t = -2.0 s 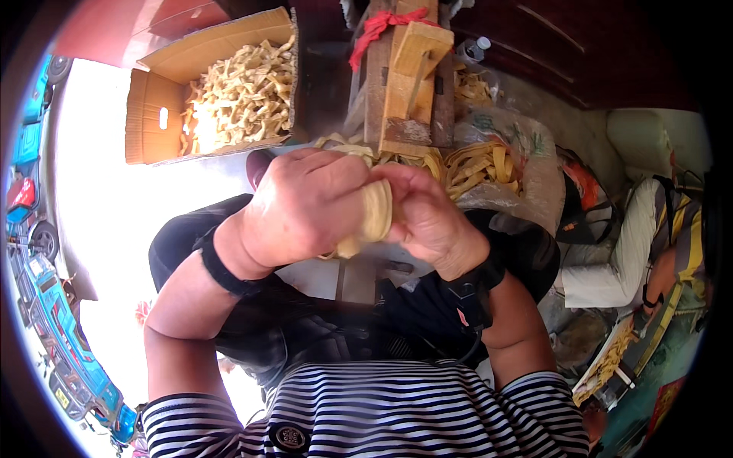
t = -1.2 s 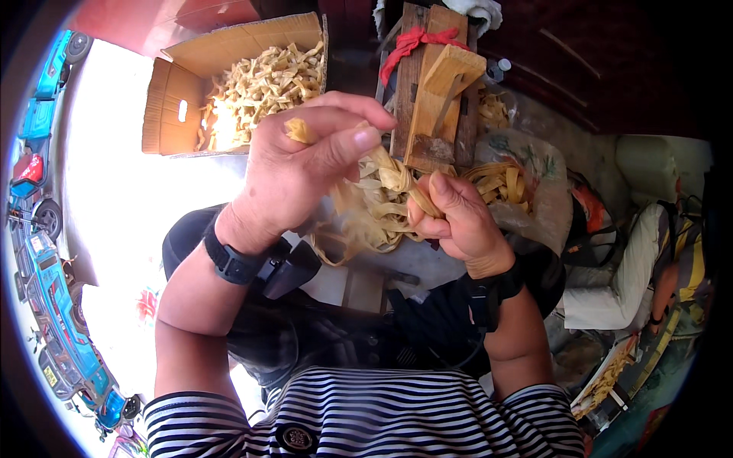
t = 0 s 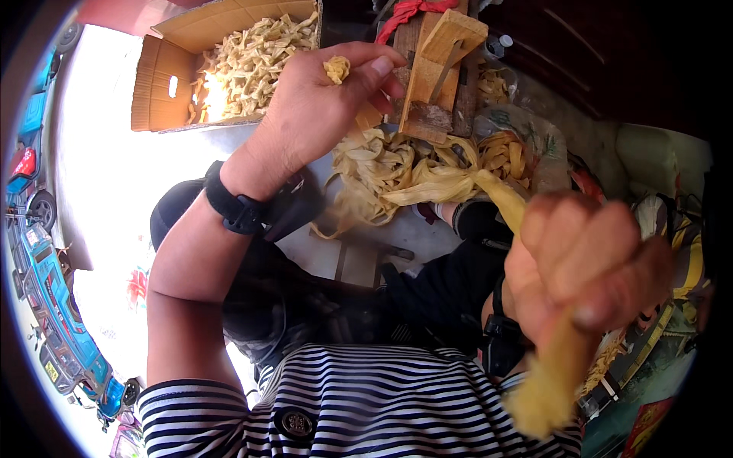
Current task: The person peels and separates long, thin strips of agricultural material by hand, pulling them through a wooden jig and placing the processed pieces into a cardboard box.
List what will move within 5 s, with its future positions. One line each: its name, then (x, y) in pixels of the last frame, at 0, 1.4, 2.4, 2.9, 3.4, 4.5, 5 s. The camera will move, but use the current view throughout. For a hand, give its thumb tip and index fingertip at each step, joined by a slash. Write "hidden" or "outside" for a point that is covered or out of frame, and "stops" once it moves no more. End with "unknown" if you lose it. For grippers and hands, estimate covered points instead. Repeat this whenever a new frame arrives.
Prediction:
long pale yellow strip: (510, 206) (346, 200) (409, 149) (453, 93) (494, 99) (403, 139) (424, 168)
bunch of knotted yellow pieces: (337, 70) (332, 247) (352, 117) (377, 77) (358, 67) (387, 170) (234, 66)
left hand: (390, 65)/(399, 66) (377, 202)/(410, 153) (404, 145)/(394, 130) (399, 78)/(383, 83) (412, 62)/(418, 73) (399, 167)/(407, 137) (305, 37)/(328, 58)
right hand: (488, 277)/(553, 233) (370, 168)/(359, 180) (407, 155)/(398, 176) (462, 91)/(474, 99) (517, 92)/(526, 109) (433, 141)/(423, 138) (458, 142)/(431, 177)

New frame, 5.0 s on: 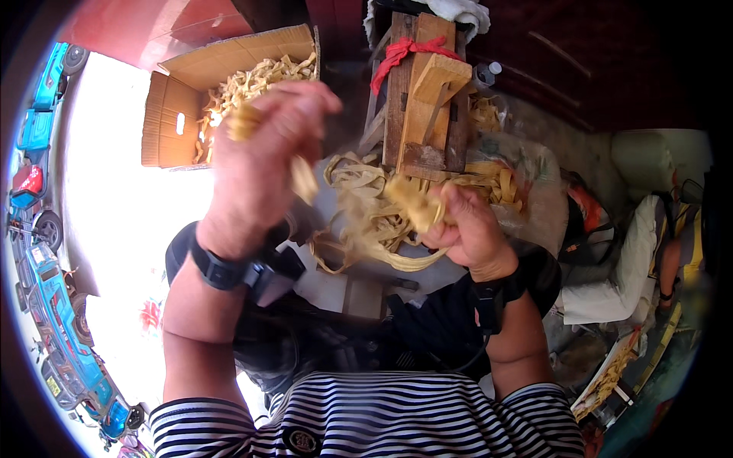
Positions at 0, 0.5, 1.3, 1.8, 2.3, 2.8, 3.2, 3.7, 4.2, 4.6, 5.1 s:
long pale yellow strip: (417, 206) (408, 181) (433, 140) (419, 186) (404, 175) (413, 203) (413, 177) (444, 130) (425, 257) (406, 191) (400, 188)
bunch of knotted yellow pieces: (245, 123) (366, 156) (366, 129) (385, 207) (382, 186) (300, 144) (355, 151) (358, 119) (398, 243) (393, 224) (388, 206)
left hand: (305, 96)/(326, 113) (407, 177)/(399, 165) (399, 128)/(400, 127) (399, 201)/(410, 191) (363, 192)/(382, 173) (364, 139)/(370, 145) (400, 169)/(398, 160) (389, 119)/(379, 135) (443, 292)/(443, 276) (370, 198)/(394, 184) (369, 208)/(388, 194)
right hand: (447, 180)/(423, 215) (420, 177)/(405, 188) (432, 147)/(449, 146) (411, 172)/(406, 180) (419, 173)/(408, 174) (430, 188)/(422, 224) (428, 173)/(421, 187) (451, 129)/(461, 130) (437, 171)/(429, 170) (399, 193)/(380, 189) (407, 193)/(406, 197)

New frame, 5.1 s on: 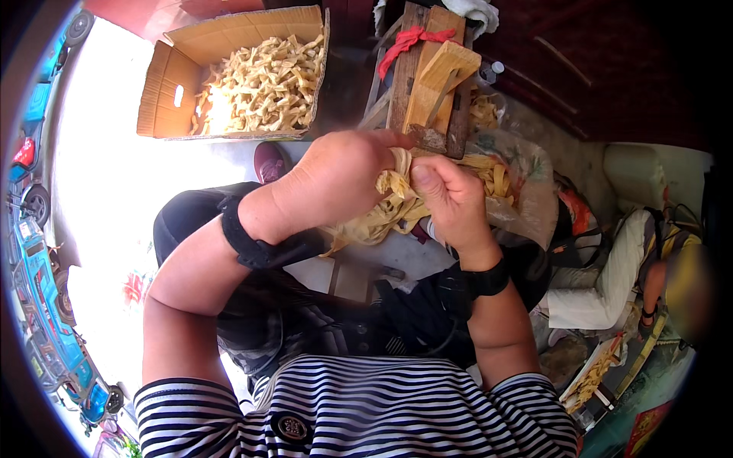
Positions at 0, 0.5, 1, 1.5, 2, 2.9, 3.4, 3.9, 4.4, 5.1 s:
long pale yellow strip: (403, 166) (407, 174) (427, 141) (486, 111) hidden hidden hidden hidden hidden hidden
bunch of knotted yellow pieces: (389, 183) (299, 114) (368, 112) (339, 78) hidden hidden hidden hidden hidden hidden
long pale yellow strip: hidden hidden hidden hidden (443, 186) (432, 185) (590, 355) outside (376, 265) (321, 235)
left hand: (371, 184)/(391, 172) (374, 116)/(383, 129) (407, 129)/(402, 126) (378, 80)/(376, 88) (263, 23)/(248, 9) (417, 230)/(428, 180) (328, 115)/(335, 97) (373, 320)/(394, 195) (176, 52)/(187, 26) (275, 127)/(320, 82)
right hand: (412, 170)/(409, 176) (439, 171)/(422, 206) (447, 139)/(444, 144) (489, 122)/(486, 118) (436, 173)/(435, 171) (453, 198)/(446, 212) unknown

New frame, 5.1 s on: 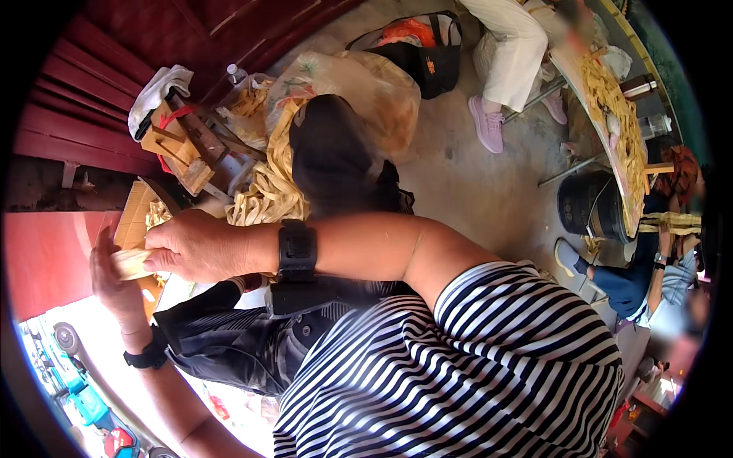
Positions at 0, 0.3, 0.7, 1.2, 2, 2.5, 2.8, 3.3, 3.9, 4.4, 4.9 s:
long pale yellow strip: (133, 263) (124, 236) (166, 208) (178, 192) (182, 194) (168, 196) (189, 203) (162, 205) (206, 151) (191, 214) (191, 199)
left hand: (118, 252)/(103, 230) (82, 274)/(78, 256) (154, 199)/(146, 177) (180, 197)/(171, 179) (179, 207)/(179, 191) (171, 206)/(161, 195) (187, 214)/(187, 206) (159, 202)/(163, 194) (185, 174)/(185, 176) (191, 192)/(206, 198) (191, 224)/(176, 205)
right hand: (150, 271)/(158, 258) (155, 208)/(162, 207) (136, 207)/(142, 206) (171, 183)/(175, 181) (176, 181)/(182, 185) (170, 183)/(174, 185) (187, 207)/(194, 202) (171, 186)/(190, 200) (212, 140)/(215, 134) (168, 194)/(157, 196) (182, 198)/(190, 214)

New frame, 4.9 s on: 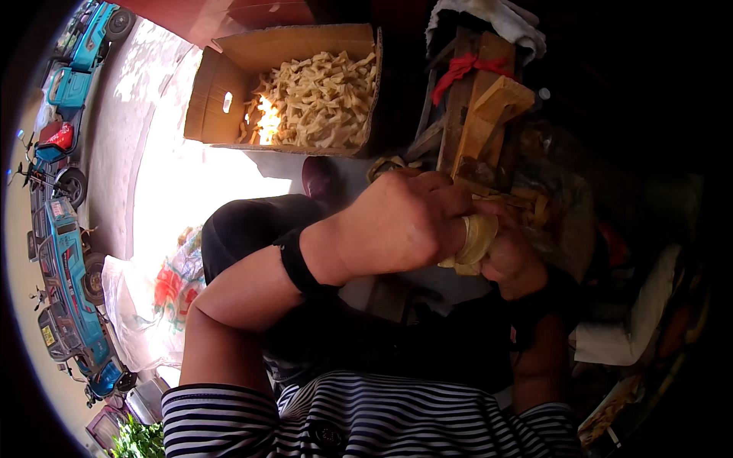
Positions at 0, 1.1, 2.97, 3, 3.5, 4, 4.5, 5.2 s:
long pale yellow strip: (476, 238) (448, 200) (446, 202) (444, 202) (452, 204) (481, 172) (485, 197) (456, 219)
bunch of knotted yellow pieces: hidden (414, 163) hidden hidden (357, 158) (426, 143) (427, 155) (435, 249)
left hand: (439, 244)/(462, 218) (454, 189)/(447, 181) (413, 218)/(434, 204) (412, 219)/(433, 207) (438, 164)/(436, 168) (468, 162)/(461, 155) (453, 193)/(457, 181) (434, 220)/(455, 202)
right hand: (469, 216)/(440, 218) (468, 198)/(456, 234) (456, 213)/(453, 213) (454, 217)/(452, 216) (489, 211)/(466, 240) (502, 173)/(498, 176) (456, 186)/(476, 186) (460, 207)/(445, 203)

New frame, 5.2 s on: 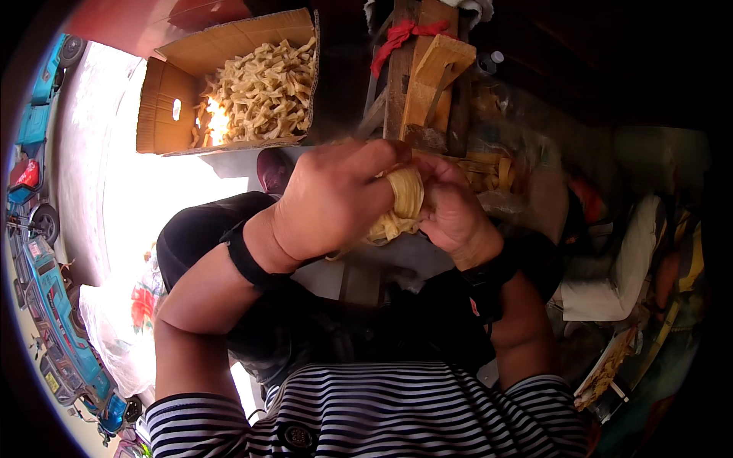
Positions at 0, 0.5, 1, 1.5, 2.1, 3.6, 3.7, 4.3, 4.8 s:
long pale yellow strip: (405, 191) (395, 170) (401, 188) (432, 119) (413, 160) (400, 164) (392, 170) (407, 177) (432, 115)
bunch of knotted yellow pieces: (387, 227) (384, 206) (360, 150) (386, 109) (369, 162) (381, 189) (382, 195) (339, 144) (383, 102)
left hand: (382, 196)/(401, 174) (375, 191)/(391, 180) (401, 171)/(396, 156) (404, 113)/(402, 109) (389, 135)/(404, 121) (371, 187)/(396, 162) (361, 193)/(385, 172) (399, 166)/(392, 137) (416, 113)/(410, 112)
right hand: (408, 178)/(391, 176) (396, 173)/(397, 187) (411, 172)/(400, 199) (444, 113)/(457, 118) (424, 162)/(433, 158) (423, 171)/(409, 164) (405, 182)/(402, 176) (429, 164)/(416, 200) (446, 117)/(455, 119)

